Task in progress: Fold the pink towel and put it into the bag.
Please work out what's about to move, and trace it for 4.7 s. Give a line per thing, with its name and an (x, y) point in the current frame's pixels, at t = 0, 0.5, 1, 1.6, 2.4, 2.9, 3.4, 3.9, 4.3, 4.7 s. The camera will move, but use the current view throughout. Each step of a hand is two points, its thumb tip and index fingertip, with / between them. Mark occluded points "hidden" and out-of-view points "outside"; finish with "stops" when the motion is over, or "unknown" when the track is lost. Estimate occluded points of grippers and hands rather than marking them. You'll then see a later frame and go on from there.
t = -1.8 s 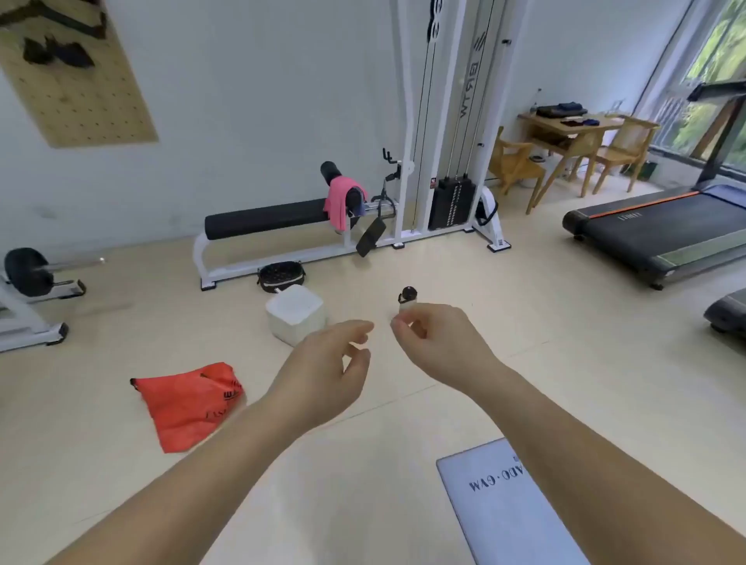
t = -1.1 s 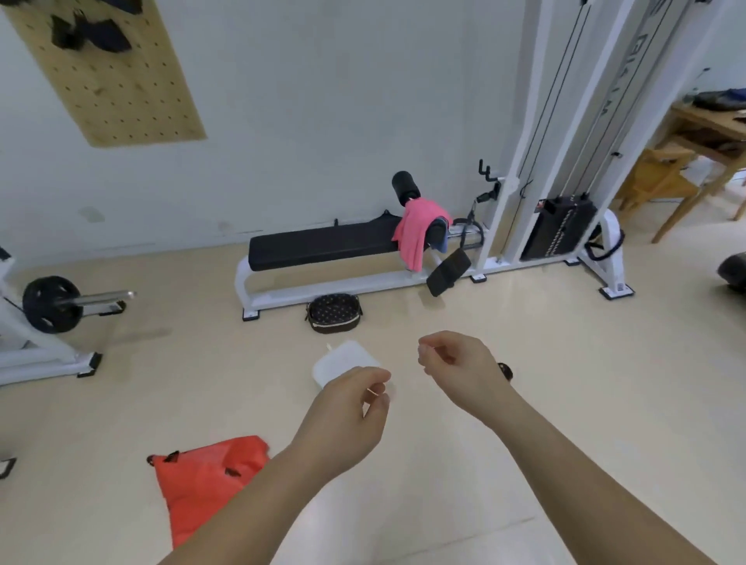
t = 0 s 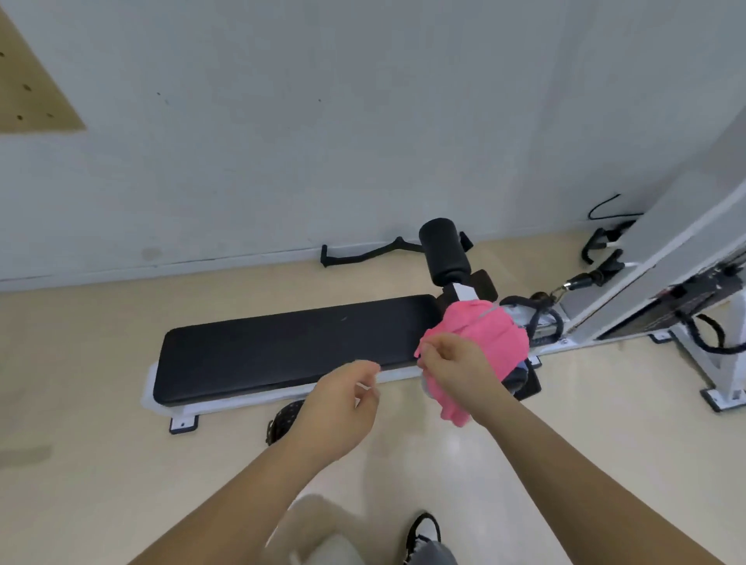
pink towel: (484, 344) (484, 344) (484, 344) (467, 369) (429, 355) (457, 361) (444, 355) (435, 341) (427, 358) (372, 330)
gray towel: hidden hidden (426, 395) (426, 395) (434, 387) (437, 407) (409, 383) (450, 377) (456, 368) (451, 365)
left hand: (370, 387)/(380, 370) (374, 353)/(382, 345) (431, 353)/(437, 352) (479, 349)/(468, 351) (447, 321)/(449, 312) (485, 328)/(482, 323) (460, 323)/(459, 339) (437, 316)/(444, 323) (429, 328)/(434, 334) (384, 306)/(385, 309)
right hand: (431, 351)/(429, 366) (387, 342)/(386, 335) (436, 340)/(441, 349) (499, 350)/(501, 343) (449, 343)/(461, 324) (486, 325)/(476, 330) (470, 328)/(469, 331) (494, 330)/(491, 328) (489, 335)/(494, 335) (477, 313)/(485, 305)

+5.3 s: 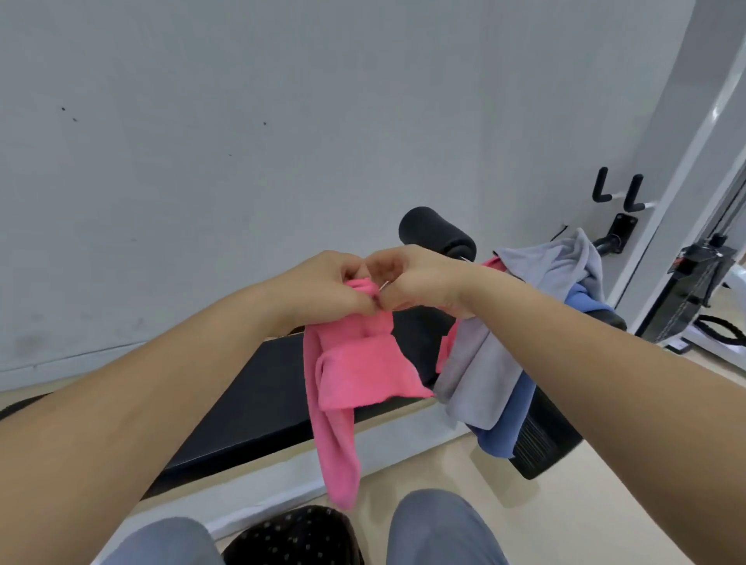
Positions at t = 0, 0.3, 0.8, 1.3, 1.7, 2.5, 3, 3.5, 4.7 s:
pink towel: (353, 367) (303, 404) (210, 451) (254, 407) (255, 413) (277, 385) (267, 387) (265, 392) (333, 381)
left hand: (380, 309)/(369, 297) (323, 336)/(299, 331) (153, 420)/(164, 414) (122, 383)/(126, 382) (148, 377)/(137, 381) (147, 410)/(132, 415) (182, 421)/(177, 428) (185, 399)/(180, 407) (363, 304)/(367, 310)
right hand: (386, 308)/(354, 291) (330, 351)/(319, 347) (338, 347)/(326, 342) (340, 334)/(338, 325) (309, 334)/(309, 331) (187, 424)/(185, 394) (182, 423)/(183, 393) (199, 398)/(197, 385) (383, 333)/(390, 338)

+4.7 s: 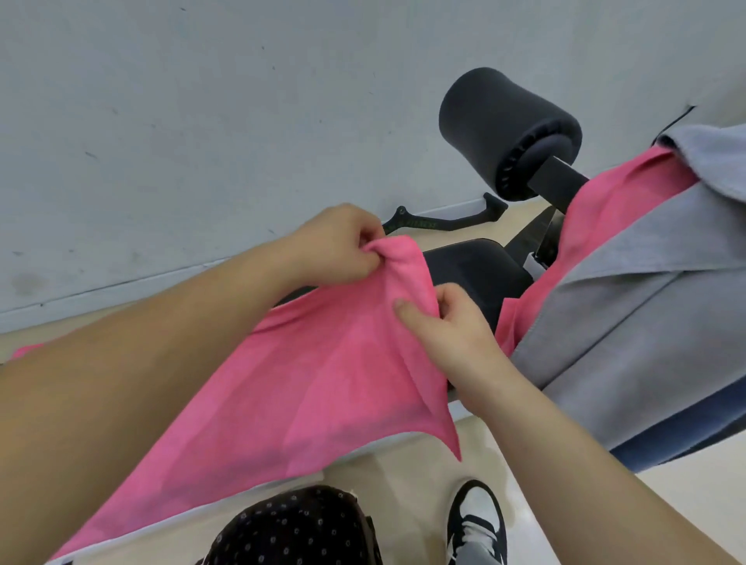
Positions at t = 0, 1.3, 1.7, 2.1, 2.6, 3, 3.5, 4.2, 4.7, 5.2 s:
pink towel: (315, 384) (366, 379) (265, 395) (193, 398) (205, 402) (231, 419) (238, 419) (232, 447) (228, 447) (221, 449)
left hand: (367, 252)/(375, 262) (453, 216)/(454, 226) (290, 257)/(300, 253) (113, 317)/(135, 324) (99, 385)/(83, 390) (154, 418)/(139, 412) (153, 434)/(120, 440) (166, 441)/(136, 446) (141, 464)/(104, 468) (136, 462)/(103, 468)
right hand: (400, 305)/(411, 312) (469, 273)/(481, 303) (314, 339)/(334, 360) (98, 404)/(127, 432) (242, 360)/(258, 349) (290, 413)/(298, 412) (295, 353)/(314, 334) (286, 372)/(298, 346) (288, 370)/(293, 356) (258, 373)/(268, 362)

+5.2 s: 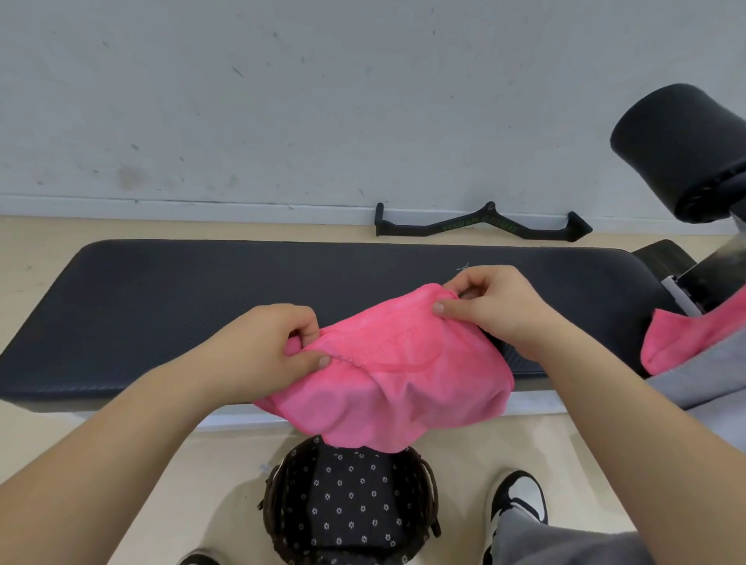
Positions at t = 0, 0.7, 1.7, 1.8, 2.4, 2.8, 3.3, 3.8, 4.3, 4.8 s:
pink towel: (394, 367) (399, 374) (386, 383) (381, 390) (435, 445) (403, 422) (406, 405) (404, 401) (405, 418) (409, 367)
left hand: (324, 356)/(303, 352) (319, 363)/(306, 361) (322, 364)/(296, 363) (322, 364)/(303, 364) (330, 409)/(309, 415) (308, 365)/(294, 369) (306, 369)/(272, 368) (312, 361)/(276, 361) (301, 402)/(280, 385) (284, 284)/(284, 305)
right hand: (435, 310)/(444, 304) (448, 302)/(454, 306) (429, 329)/(432, 328) (442, 348)/(445, 344) (563, 378)/(572, 378) (550, 364)/(561, 359) (527, 330)/(517, 331) (527, 345)/(531, 342) (570, 363)/(558, 358) (555, 311)/(540, 297)

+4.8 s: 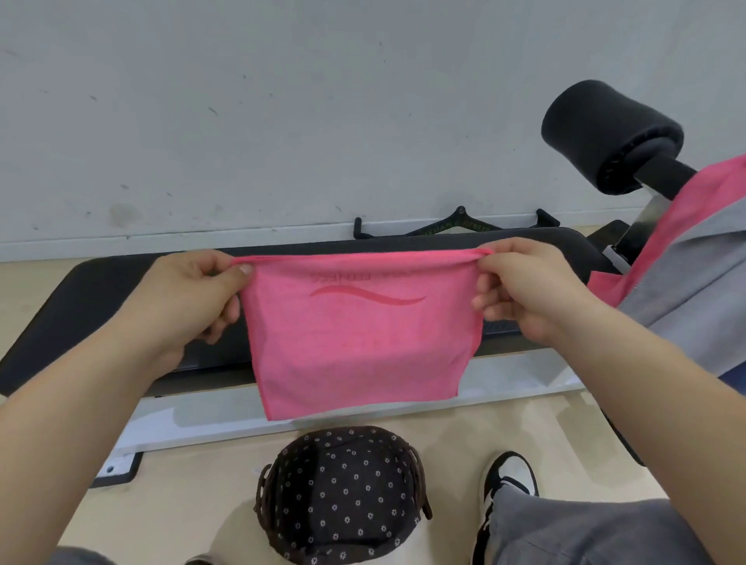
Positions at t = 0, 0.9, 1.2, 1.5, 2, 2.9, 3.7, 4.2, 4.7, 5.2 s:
pink towel: (364, 331) (360, 298) (365, 301) (362, 289) (363, 289) (365, 308) (343, 302) (370, 304) (390, 316) (385, 301)
left hand: (247, 267)/(249, 284) (346, 392)/(357, 321) (321, 372)/(342, 322) (312, 337)/(324, 304) (252, 331)/(270, 350) (280, 284)/(275, 286) (263, 257)/(260, 267) (344, 243)/(338, 242) (394, 277)/(399, 264) (362, 287)/(334, 294)
right hand: (487, 272)/(474, 261) (386, 341)/(400, 288) (436, 365)/(433, 285) (428, 354)/(409, 315) (497, 330)/(465, 334) (439, 267)/(456, 274) (333, 313)/(342, 270) (421, 274)/(416, 293) (406, 276)/(416, 290) (403, 282)/(413, 241)

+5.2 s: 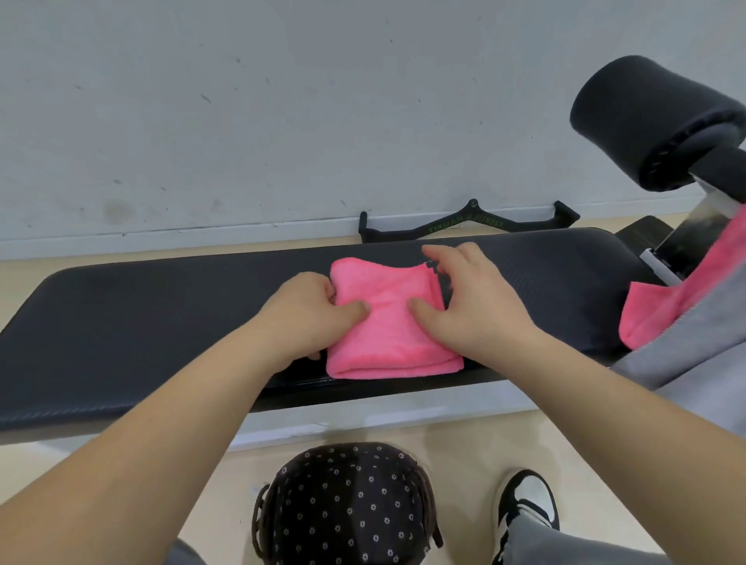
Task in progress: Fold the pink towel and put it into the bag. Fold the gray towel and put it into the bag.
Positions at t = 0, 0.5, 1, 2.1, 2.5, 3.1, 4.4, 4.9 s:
pink towel: (390, 320) (378, 320) (418, 321) (343, 552) (317, 521) (306, 503) outside hidden
gray towel: (697, 355) (697, 355) (697, 355) (697, 355) (697, 355) (697, 355) (697, 355) outside
left hand: (364, 304)/(331, 314) (385, 284)/(371, 271) (412, 306)/(426, 301) (348, 478)/(345, 442) (286, 520)/(284, 495) (311, 545)/(314, 516) (637, 383)/(652, 360) outside
right hand: (412, 299)/(424, 250) (359, 352)/(379, 311) (425, 295)/(424, 317) (348, 533)/(357, 517) (328, 527)/(330, 525) (323, 530)/(316, 517) outside/(691, 280) outside

